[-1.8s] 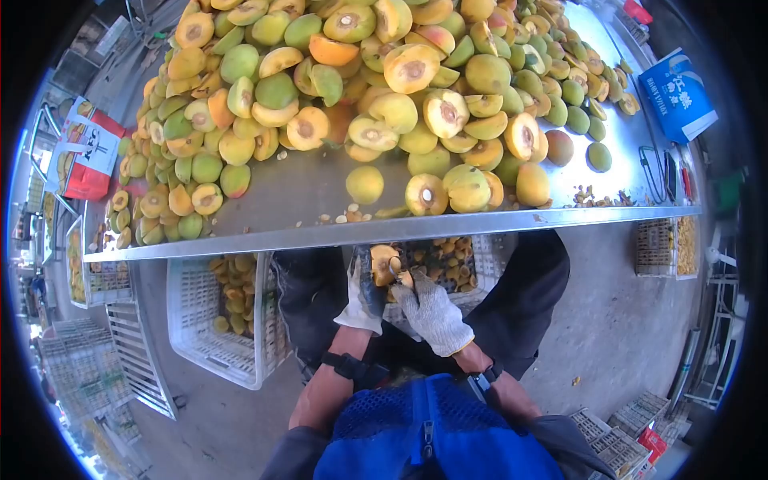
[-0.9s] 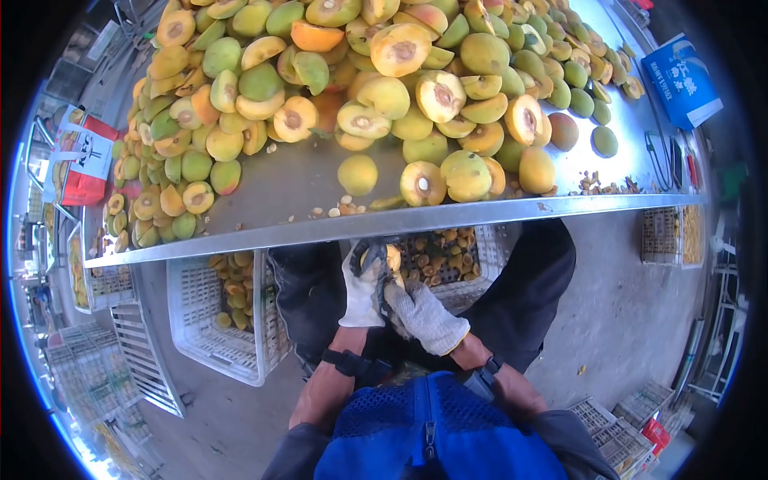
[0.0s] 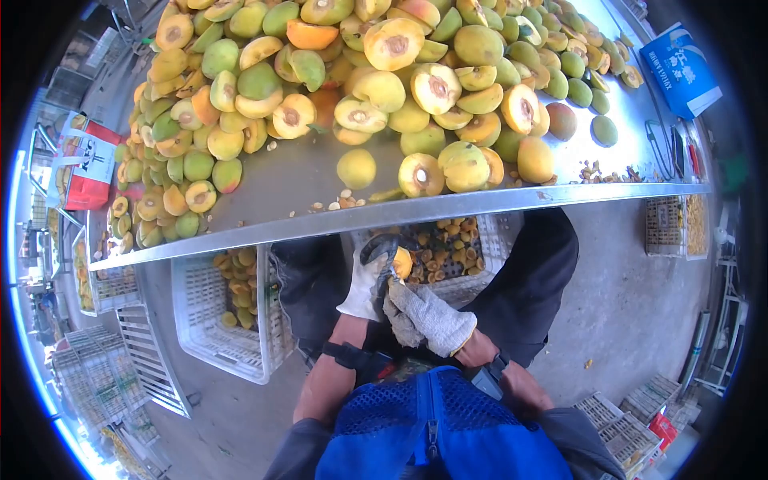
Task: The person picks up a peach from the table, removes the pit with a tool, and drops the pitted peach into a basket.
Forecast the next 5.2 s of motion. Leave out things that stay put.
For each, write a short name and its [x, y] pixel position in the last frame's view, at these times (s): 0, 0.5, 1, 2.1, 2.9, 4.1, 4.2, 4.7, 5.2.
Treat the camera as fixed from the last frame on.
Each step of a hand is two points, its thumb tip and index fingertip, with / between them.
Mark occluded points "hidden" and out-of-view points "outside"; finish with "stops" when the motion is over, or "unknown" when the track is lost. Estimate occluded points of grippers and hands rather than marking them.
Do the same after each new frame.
metal pitting tool: [397, 277] [396, 280] [394, 283] [425, 256] [432, 264] [365, 297] [366, 302] [370, 306] [418, 267]
orange-yellow peach half: [402, 263] [402, 266] [402, 273] [212, 307] hidden hidden hidden hidden hidden
yellow peach half: [356, 168] [356, 168] [356, 168] [356, 168] [300, 213] [362, 259] [369, 254] [375, 269] [320, 269]
left hand: [387, 254]/[390, 242] [379, 253]/[391, 249] [385, 265]/[390, 250] [228, 302]/[211, 277] [278, 230]/[286, 188] [340, 275]/[348, 244] [338, 267]/[342, 236] [344, 265]/[380, 261] [271, 262]/[314, 243]
right hand: [390, 291]/[400, 312] [399, 290]/[402, 313] [398, 300]/[396, 325] [427, 265]/[418, 288] [427, 276]/[419, 290] [358, 320]/[361, 328] [360, 323]/[361, 343] [375, 330]/[368, 347] [431, 283]/[427, 312]

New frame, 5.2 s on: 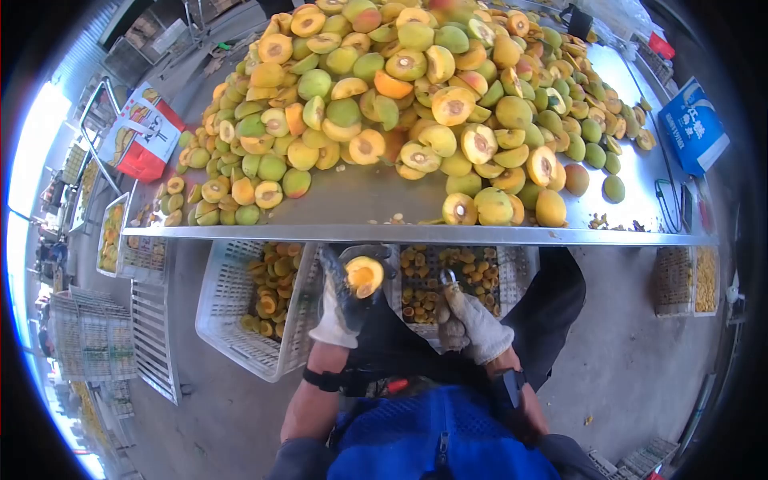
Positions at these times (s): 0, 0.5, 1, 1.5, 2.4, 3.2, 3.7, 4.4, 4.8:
metal pitting tool: [449, 278] [493, 280] [473, 280] [469, 280] [437, 265] [417, 272] [433, 281] [411, 289] [415, 292]
red-blushed orange peach half: [294, 118] [294, 118] [292, 123] [290, 130] [400, 261] [412, 255] [397, 274] [407, 275] [411, 273]
left hand: [330, 254]/[368, 249] [341, 278]/[330, 249] [298, 139]/[297, 102] [298, 141]/[281, 104] [385, 252]/[401, 242] [392, 255]/[394, 240] [409, 283]/[391, 252] [400, 269]/[400, 256] [397, 269]/[400, 255]
right hand: [458, 292]/[450, 318] [483, 290]/[477, 301] [466, 292]/[464, 299] [463, 296]/[458, 300] [428, 289]/[435, 272] [412, 292]/[416, 283] [426, 301]/[429, 290] [409, 303]/[404, 297] [407, 310]/[405, 301]

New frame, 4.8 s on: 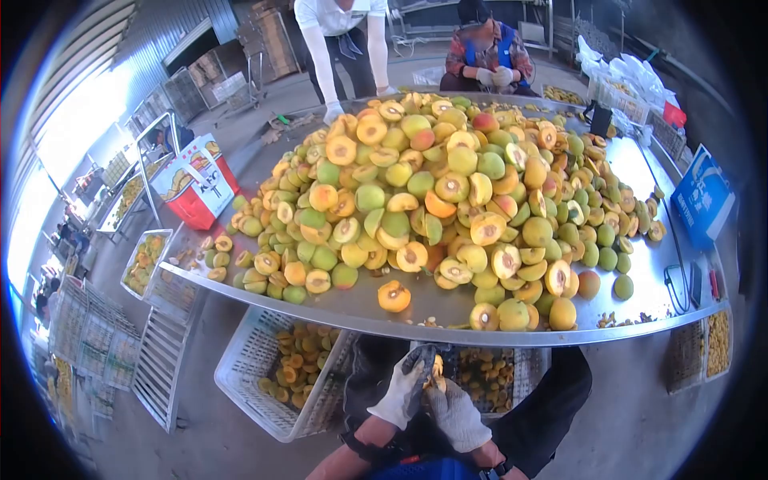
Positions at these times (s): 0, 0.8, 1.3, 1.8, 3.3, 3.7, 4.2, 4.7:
metal pitting tool: [439, 382] [436, 386] [437, 385] [438, 386] [439, 379] [441, 382] [447, 383] [487, 369]
red-blushed orange peach half: [437, 366] [420, 365] [423, 363] [428, 365] [443, 371] [445, 367] [453, 374] [399, 371]
left hand: [426, 362]/[430, 351] [435, 366]/[434, 350] [440, 368]/[437, 351] [443, 370]/[446, 354] [435, 364]/[447, 357] [435, 359]/[444, 356] [442, 355]/[460, 363] [387, 355]/[398, 351]
right hand: [431, 395]/[429, 388] [427, 396]/[425, 394] [429, 392]/[425, 392] [428, 397]/[423, 411] [434, 393]/[431, 410] [433, 391]/[429, 407] [449, 393]/[438, 407] [490, 377]/[480, 394]

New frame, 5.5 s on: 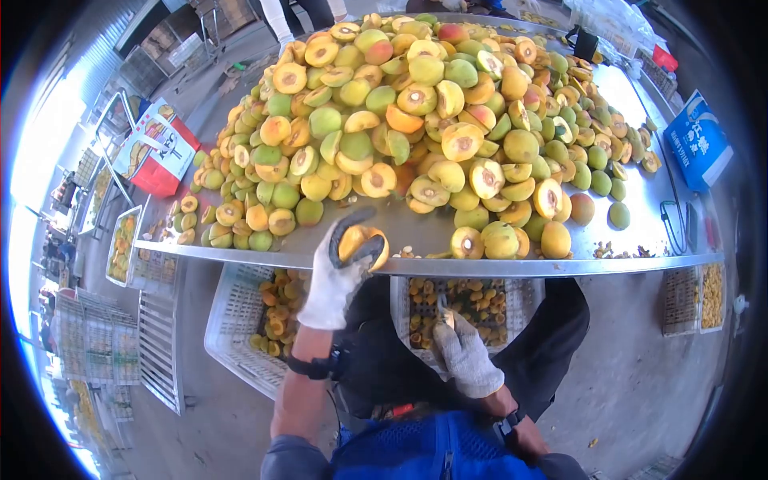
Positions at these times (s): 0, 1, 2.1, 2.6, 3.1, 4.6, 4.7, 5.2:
metal pitting tool: [446, 313] [410, 307] [410, 299] [409, 302] [407, 298] [448, 315] [450, 314] [449, 307]
bright orange peach half: [364, 246] [407, 288] [409, 283] [416, 291] [413, 281] hidden hidden hidden
pale green peach half: [304, 161] [304, 161] [304, 161] [304, 161] [304, 161] [304, 161] [304, 160] [369, 250]
left hand: [378, 246]/[366, 217] [393, 291]/[386, 264] [399, 283]/[408, 260] [417, 287]/[416, 251] [400, 284]/[406, 251] [306, 195]/[282, 164] [315, 178]/[296, 146] [369, 277]/[371, 223]
right hand: [439, 330]/[435, 333] [402, 324]/[402, 328] [402, 315]/[395, 335] [411, 315]/[403, 339] [407, 312]/[401, 337] [439, 331]/[449, 330] [447, 335]/[448, 323] [448, 316]/[434, 331]

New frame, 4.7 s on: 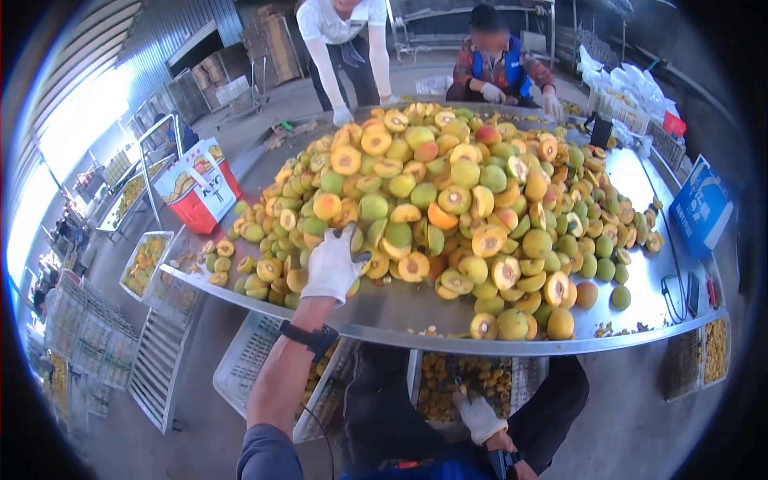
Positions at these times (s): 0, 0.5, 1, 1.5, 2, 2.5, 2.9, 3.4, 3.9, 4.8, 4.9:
metal pitting tool: [461, 386] [464, 378] [468, 378] [469, 379] [473, 378] [477, 383] [449, 382] [432, 380] [435, 392] stops
pale green peach half: [350, 238] [403, 325] [446, 385] [447, 379] [447, 378] [430, 375] [425, 369] [423, 370] [434, 380] stops
left hand: [362, 257]/[349, 226] [403, 347]/[412, 305] [439, 386]/[445, 370] [445, 383]/[448, 372] [447, 380]/[447, 367] [417, 360]/[427, 356] [409, 352]/[424, 348] [412, 370]/[415, 354] [429, 373]/[432, 362] [435, 380]/[435, 361] [432, 381]/[430, 358]
right hand: [457, 404]/[458, 395] [463, 385]/[448, 397] [456, 388]/[455, 383] [457, 390]/[468, 382] [461, 389]/[470, 381] [468, 392]/[483, 382] [444, 399]/[450, 387] [429, 390]/[433, 391] [425, 402]/[419, 408] [427, 405]/[420, 421] [425, 407]/[419, 422]

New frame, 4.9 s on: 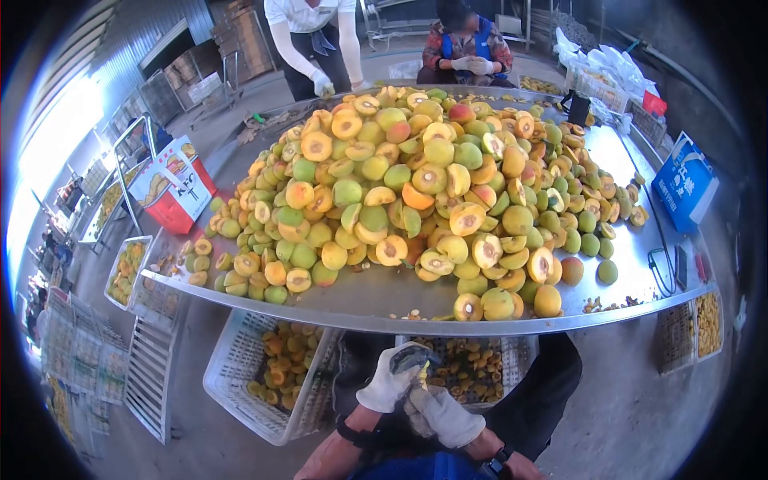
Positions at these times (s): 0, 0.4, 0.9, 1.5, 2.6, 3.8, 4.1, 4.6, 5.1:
metal pitting tool: [422, 382] [420, 378] [423, 381] [426, 384] [427, 373] [449, 373] [449, 373] [456, 369] [455, 367]
yellow-green peach half: [299, 280] [299, 280] [299, 280] [299, 280] [299, 280] [304, 283] [306, 285] [436, 381] [438, 381]
left hand: [419, 367]/[415, 344] [420, 365]/[425, 348] [423, 373]/[432, 356] [432, 373]/[442, 357] [429, 355]/[441, 353] [302, 288]/[294, 268] [310, 289]/[300, 264] [439, 383]/[446, 360] [443, 381]/[443, 364]
right hand: [414, 394]/[410, 410] [417, 390]/[411, 409] [418, 396]/[414, 412] [425, 394]/[422, 410] [427, 387]/[420, 407] [442, 390]/[445, 387] [442, 388]/[443, 394] [457, 387]/[444, 399] [458, 384]/[445, 393]

